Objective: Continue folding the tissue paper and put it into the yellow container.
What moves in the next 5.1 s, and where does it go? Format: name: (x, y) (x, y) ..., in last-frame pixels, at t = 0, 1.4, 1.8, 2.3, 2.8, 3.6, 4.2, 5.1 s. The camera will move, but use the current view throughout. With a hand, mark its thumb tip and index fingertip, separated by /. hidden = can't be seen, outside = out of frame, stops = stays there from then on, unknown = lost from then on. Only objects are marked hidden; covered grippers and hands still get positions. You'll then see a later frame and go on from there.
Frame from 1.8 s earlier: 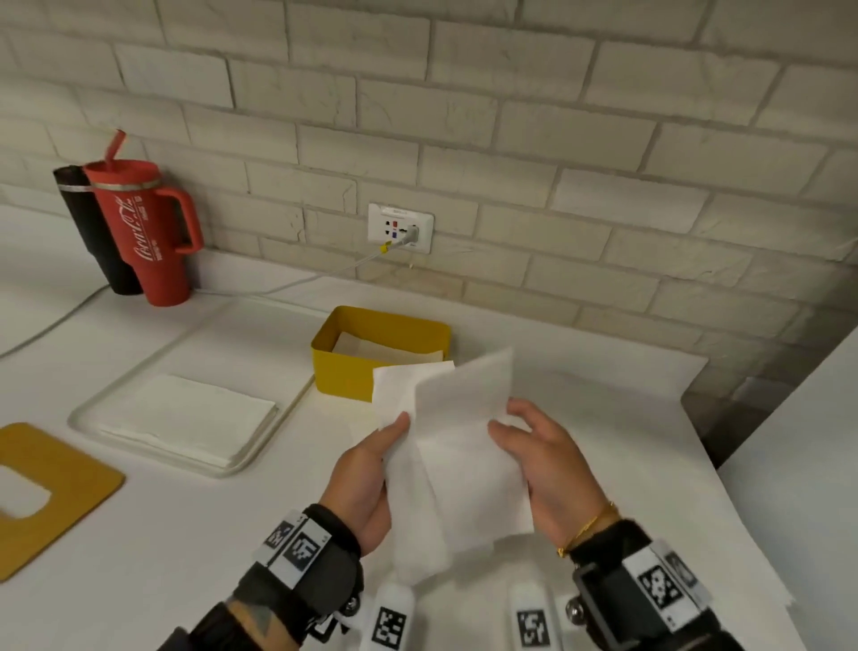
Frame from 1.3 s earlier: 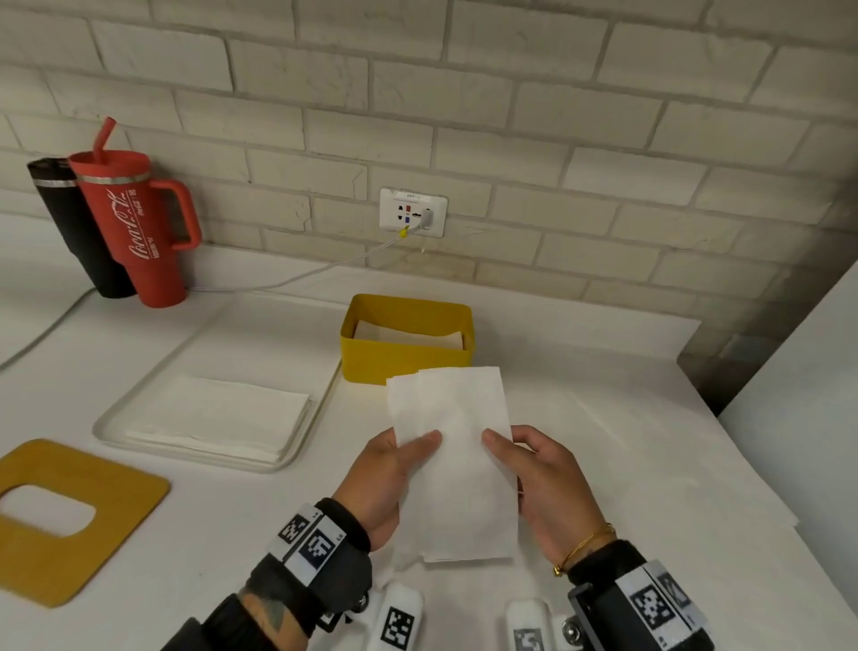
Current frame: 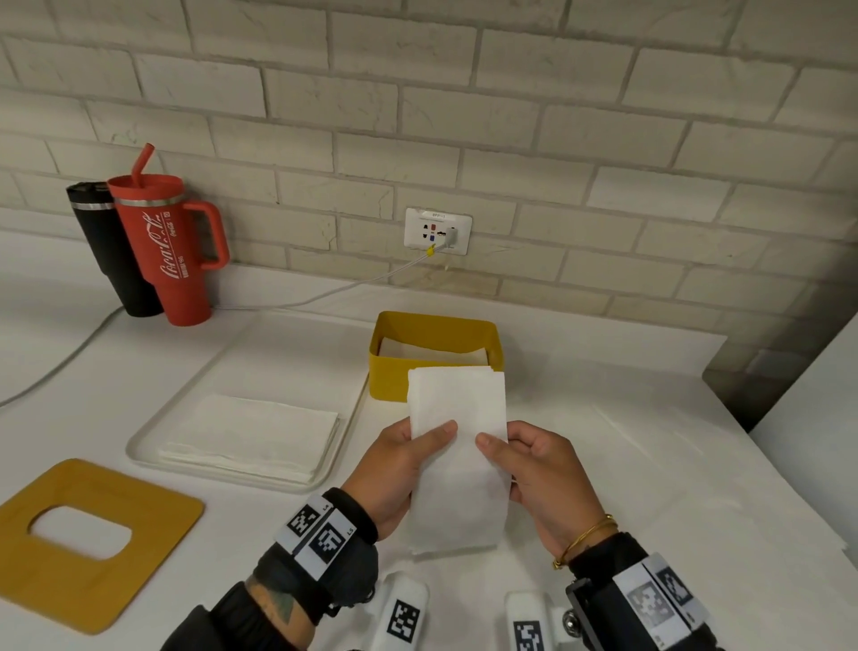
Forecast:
stack of folded white tissues: (457, 459) (392, 438) (360, 446) (437, 470) (472, 489) (459, 474) (462, 474) (458, 460)
white tissue sheet: hidden (477, 478) (463, 477) (498, 456) hidden hidden hidden hidden
left hand: (451, 423)/(465, 412) (383, 412)/(390, 402) (347, 421)/(354, 410) (433, 419)/(446, 413) (465, 474)/(462, 445) (404, 399)/(452, 405) (442, 419)/(460, 418) (471, 432)/(467, 407)
right hand: (482, 437)/(476, 440) (498, 456)/(480, 429) (480, 422)/(478, 433) (513, 426)/(506, 396) (502, 459)/(506, 451) (488, 438)/(475, 444) (488, 443)/(475, 445) (466, 531)/(459, 506)

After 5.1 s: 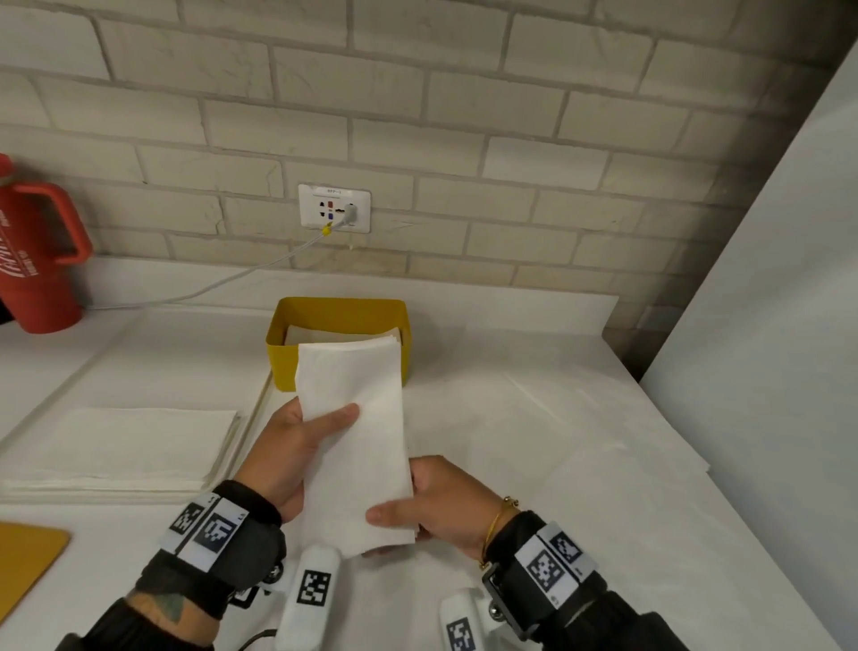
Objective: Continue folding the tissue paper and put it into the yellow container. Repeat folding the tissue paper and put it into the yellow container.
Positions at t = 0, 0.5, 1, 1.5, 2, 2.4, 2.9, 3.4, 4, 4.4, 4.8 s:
stack of folded white tissues: (355, 443) (341, 435) (296, 435) (306, 428) (317, 381) (333, 269) (339, 331) (333, 342) (328, 340) (332, 333) (324, 340)
left hand: (362, 413)/(362, 389) (324, 433)/(329, 406) (257, 449)/(268, 435) (278, 422)/(253, 376) (246, 343)/(242, 354) (255, 262)/(263, 268) (288, 318)/(295, 317) (285, 300)/(285, 291) (263, 332)/(275, 337) stops
right hand: (366, 513)/(363, 488) (360, 437)/(351, 420) (298, 429)/(290, 424) (315, 435)/(303, 423) (381, 382)/(376, 375) (392, 277)/(388, 272) (369, 323)/(389, 342) (360, 337)/(396, 349) (308, 331)/(334, 366) (266, 342)/(286, 368) (309, 322)/(352, 363)

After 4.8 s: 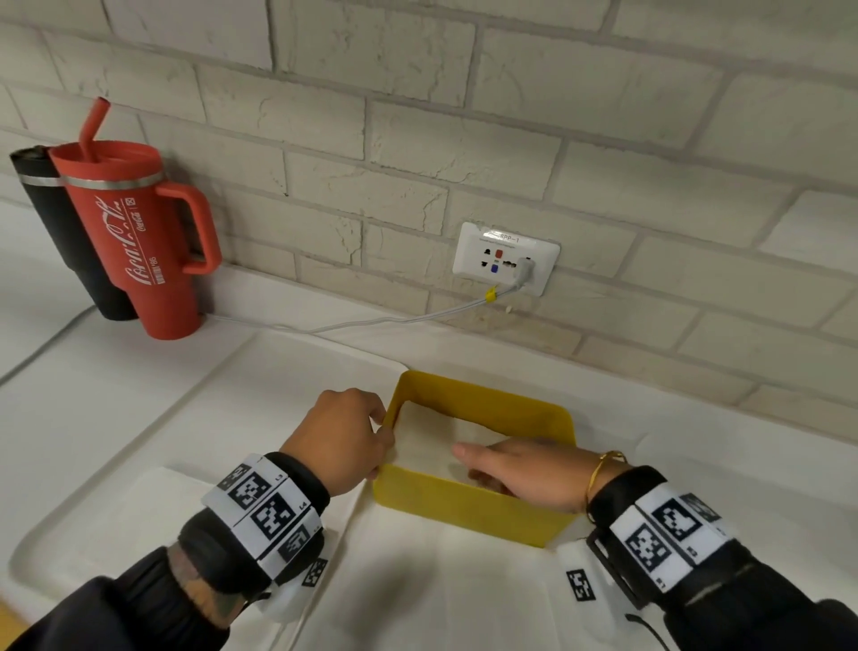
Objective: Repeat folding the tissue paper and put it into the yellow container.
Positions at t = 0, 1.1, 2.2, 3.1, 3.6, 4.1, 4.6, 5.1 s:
stack of folded white tissues: (453, 446) (483, 456) stops
left hand: (385, 425)/(390, 429) outside outside outside outside outside outside outside
right hand: (446, 441)/(485, 490) outside outside outside outside outside outside outside

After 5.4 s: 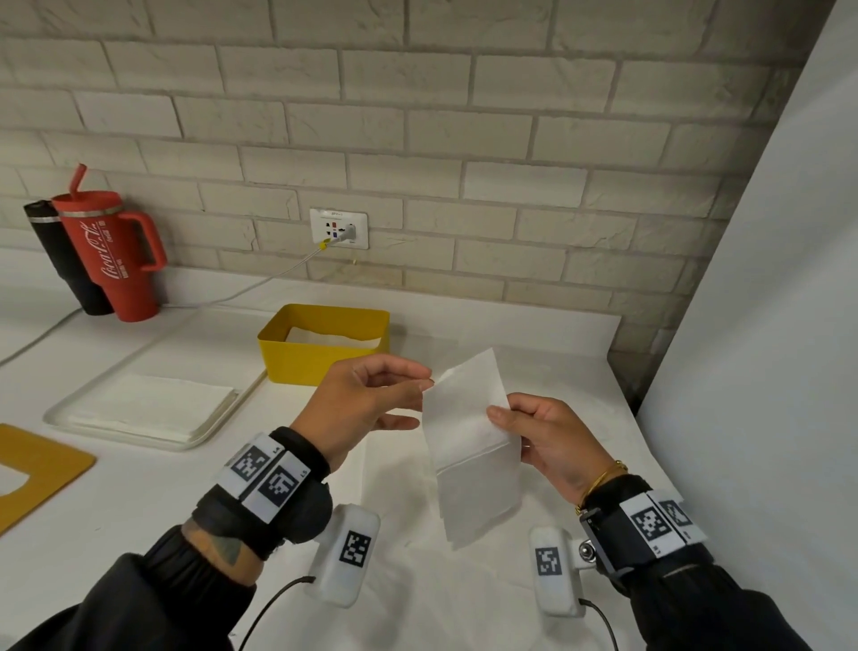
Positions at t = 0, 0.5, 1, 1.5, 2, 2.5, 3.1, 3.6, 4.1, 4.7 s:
folded white tissue bundle: (472, 447) (461, 449) (461, 452) (461, 449) (462, 453) (465, 461) (461, 468) (429, 443) (366, 455) (356, 472)
white tissue sheet: hidden hidden hidden hidden hidden hidden hidden hidden (527, 478) (494, 464)
left hand: (426, 391)/(427, 377) (419, 399)/(426, 368) (428, 408)/(432, 386) (404, 386)/(408, 379) (425, 400)/(419, 399) (414, 380)/(418, 384) (413, 378)/(407, 376) (413, 386)/(436, 392) (354, 406)/(362, 397) (336, 424)/(352, 417)
right hand: (486, 408)/(482, 421) (483, 417)/(483, 435) (476, 415)/(491, 433) (477, 416)/(493, 436) (482, 419)/(490, 434) (488, 416)/(499, 431) (479, 422)/(500, 450) (441, 443)/(440, 429) (521, 472)/(515, 449) (514, 448)/(517, 451)

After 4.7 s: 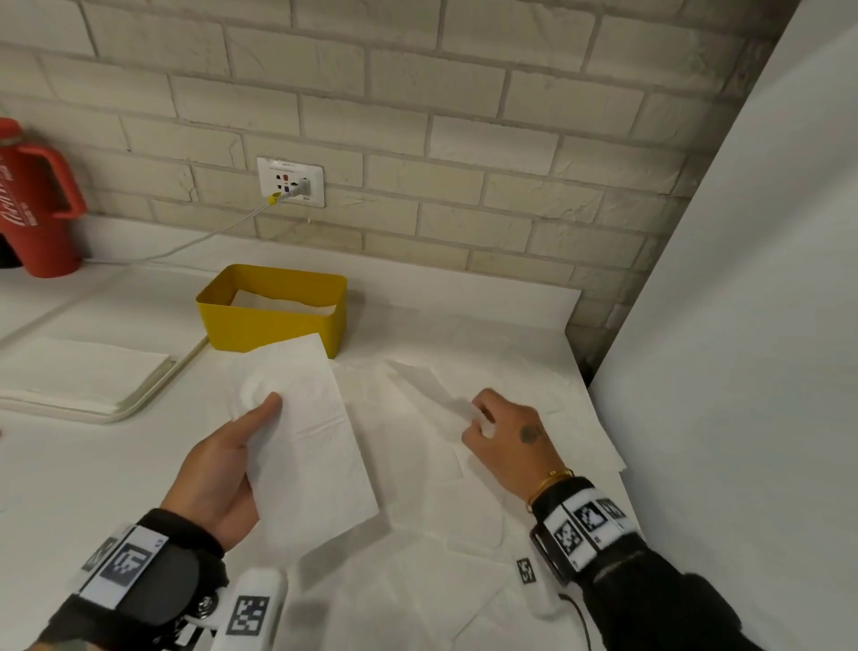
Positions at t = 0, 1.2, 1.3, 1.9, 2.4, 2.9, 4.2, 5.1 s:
folded white tissue bundle: (303, 447) (318, 454) (322, 454) (332, 495) (358, 458) (336, 458) (326, 459) (249, 475)
white tissue sheet: (449, 436) (456, 452) (450, 450) (356, 375) hidden hidden hidden hidden
left hand: (279, 397)/(300, 389) (295, 405)/(312, 402) (296, 404)/(315, 401) (318, 422)/(340, 415) (303, 409)/(342, 409) (279, 405)/(321, 400) (314, 422)/(334, 408) (218, 437)/(237, 423)
right hand: (470, 421)/(473, 424) (440, 443)/(452, 413) (446, 444)/(458, 416) (393, 359)/(379, 320) (385, 414)/(382, 405) (363, 412)/(348, 414) (332, 446)/(330, 437) (424, 410)/(422, 398)

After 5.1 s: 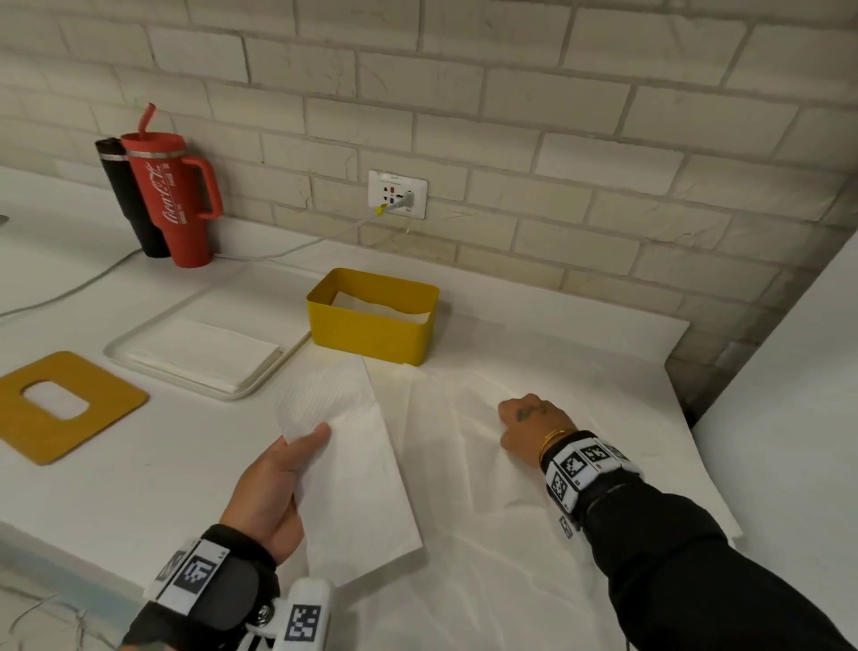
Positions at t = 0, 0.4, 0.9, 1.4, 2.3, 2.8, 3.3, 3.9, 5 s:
folded white tissue bundle: (349, 470) (339, 458) (352, 469) (307, 473) (318, 479) (315, 481) (337, 475) (397, 455) (394, 448)
white tissue sheet: hidden hidden hidden (448, 433) (446, 447) (430, 444) (431, 427) (408, 451) hidden
left hand: (326, 430)/(342, 419) (319, 425)/(335, 412) (332, 432)/(348, 425) (287, 437)/(303, 426) (297, 443)/(313, 433) (288, 443)/(304, 433) (318, 436)/(331, 427) (359, 399)/(387, 399) (369, 394)/(389, 394)
right hand: (511, 430)/(507, 418) (483, 458)/(469, 466) (508, 464)/(511, 459) (507, 453)/(486, 441) (491, 442)/(468, 444) (445, 453)/(437, 431) (463, 400)/(447, 408) (426, 415)/(413, 424) (412, 451)/(411, 455)

